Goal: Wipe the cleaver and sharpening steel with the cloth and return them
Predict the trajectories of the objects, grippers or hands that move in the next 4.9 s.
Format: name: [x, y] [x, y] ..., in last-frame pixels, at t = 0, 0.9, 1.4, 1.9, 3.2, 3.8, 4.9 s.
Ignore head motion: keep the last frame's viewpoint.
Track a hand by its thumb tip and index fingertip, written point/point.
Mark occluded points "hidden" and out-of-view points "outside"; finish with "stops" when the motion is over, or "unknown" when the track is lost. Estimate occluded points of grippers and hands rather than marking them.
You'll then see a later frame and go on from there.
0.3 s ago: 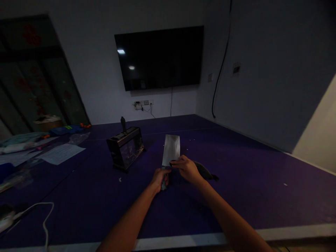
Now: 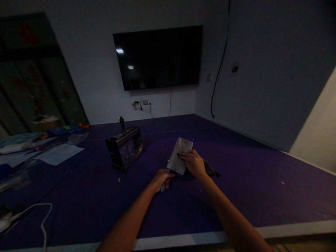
steel cleaver with pale handle: [177, 159] [175, 158] [172, 154] [181, 166] [177, 154] [171, 155] [114, 121]
yellow and dark grey cloth: [207, 168] [205, 168] [199, 171] [210, 169] [199, 169] [202, 169] [205, 168]
left hand: [174, 176]/[170, 179] [174, 174]/[170, 178] [170, 171]/[168, 176] [176, 179]/[171, 181] [173, 174]/[170, 178] [170, 171]/[167, 176] [97, 125]/[95, 121]
right hand: [187, 160]/[178, 158] [184, 162]/[174, 158] [175, 169]/[166, 169] [193, 157]/[183, 151] [175, 168]/[166, 167] [179, 165]/[170, 164] [186, 161]/[179, 158]

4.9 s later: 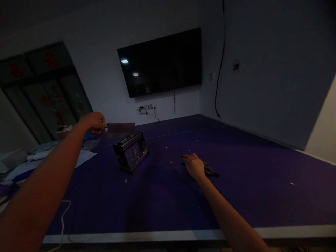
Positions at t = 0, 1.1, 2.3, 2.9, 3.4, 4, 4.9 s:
steel cleaver with pale handle: [118, 129] hidden hidden [136, 128] stops
sharpening steel with black handle: [127, 130] [127, 130] [127, 130] [128, 120] [129, 105] [187, 155] [181, 155]
yellow and dark grey cloth: [206, 169] [206, 169] [206, 169] [206, 169] [206, 169] [185, 164] [185, 174]
right hand: [188, 162]/[181, 160] [188, 163]/[180, 161] [188, 163]/[180, 162] [187, 164]/[180, 161] [188, 163]/[180, 158] [187, 153]/[180, 156] [180, 156]/[177, 161]

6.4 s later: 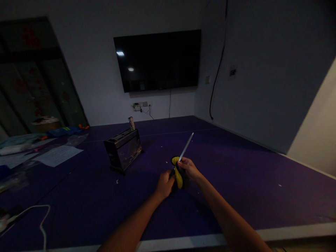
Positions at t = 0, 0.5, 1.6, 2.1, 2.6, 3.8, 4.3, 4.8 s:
sharpening steel with black handle: [181, 157] hidden [186, 163] [183, 163] [177, 159] [187, 166] [189, 170] [189, 169]
yellow and dark grey cloth: [178, 174] [185, 171] [191, 166] [187, 168] [179, 176] [195, 162] [202, 161] [202, 162]
right hand: [177, 163]/[176, 163] [184, 160]/[182, 158] [190, 154]/[190, 154] [185, 157]/[184, 157] [173, 167]/[172, 167] [196, 151]/[195, 152] [207, 149]/[204, 150] [208, 148]/[202, 149]

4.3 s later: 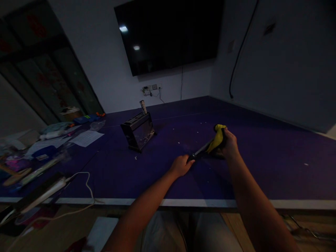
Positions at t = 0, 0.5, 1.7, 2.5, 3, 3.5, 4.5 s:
sharpening steel with black handle: [203, 149] [203, 148] [191, 135] [191, 137] [182, 131] [126, 122] [114, 123]
yellow and dark grey cloth: [217, 141] [217, 141] [193, 153] [192, 154] [198, 151] stops
left hand: [194, 161]/[190, 163] [194, 160]/[190, 163] [186, 153]/[186, 156] [185, 153]/[186, 155] [179, 150]/[178, 151] [122, 128]/[119, 127] [104, 127]/[104, 124]
right hand: [223, 128]/[220, 130] [225, 128]/[217, 129] [188, 140]/[187, 143] [188, 142]/[187, 144] [199, 136]/[199, 140] stops

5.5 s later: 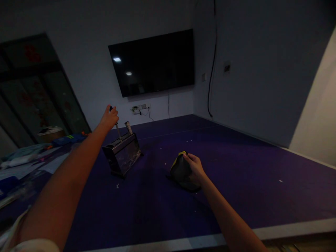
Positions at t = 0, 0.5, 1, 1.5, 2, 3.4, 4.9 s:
steel cleaver with pale handle: [129, 128] [129, 128] [129, 128] [129, 128] [129, 128] [143, 118] [222, 116]
sharpening steel with black handle: [117, 127] [118, 132] [119, 131] [118, 132] [118, 132] [129, 120] [213, 110]
yellow and dark grey cloth: [183, 172] [182, 172] [182, 172] [189, 177] [197, 177] [235, 181] [235, 181]
black knife block: [123, 154] [123, 154] [123, 154] [123, 154] [126, 153] [130, 146] [212, 133]
left hand: [115, 120]/[117, 123] [118, 133]/[120, 136] [119, 134]/[122, 138] [115, 133]/[113, 125] [116, 146]/[99, 151] [120, 138]/[110, 136] [117, 136]/[132, 131]
right hand: [184, 155]/[184, 159] [183, 156]/[183, 159] [184, 155]/[184, 158] [185, 156]/[189, 166] [204, 157]/[203, 156] [184, 150]/[186, 141] [209, 133]/[234, 130]

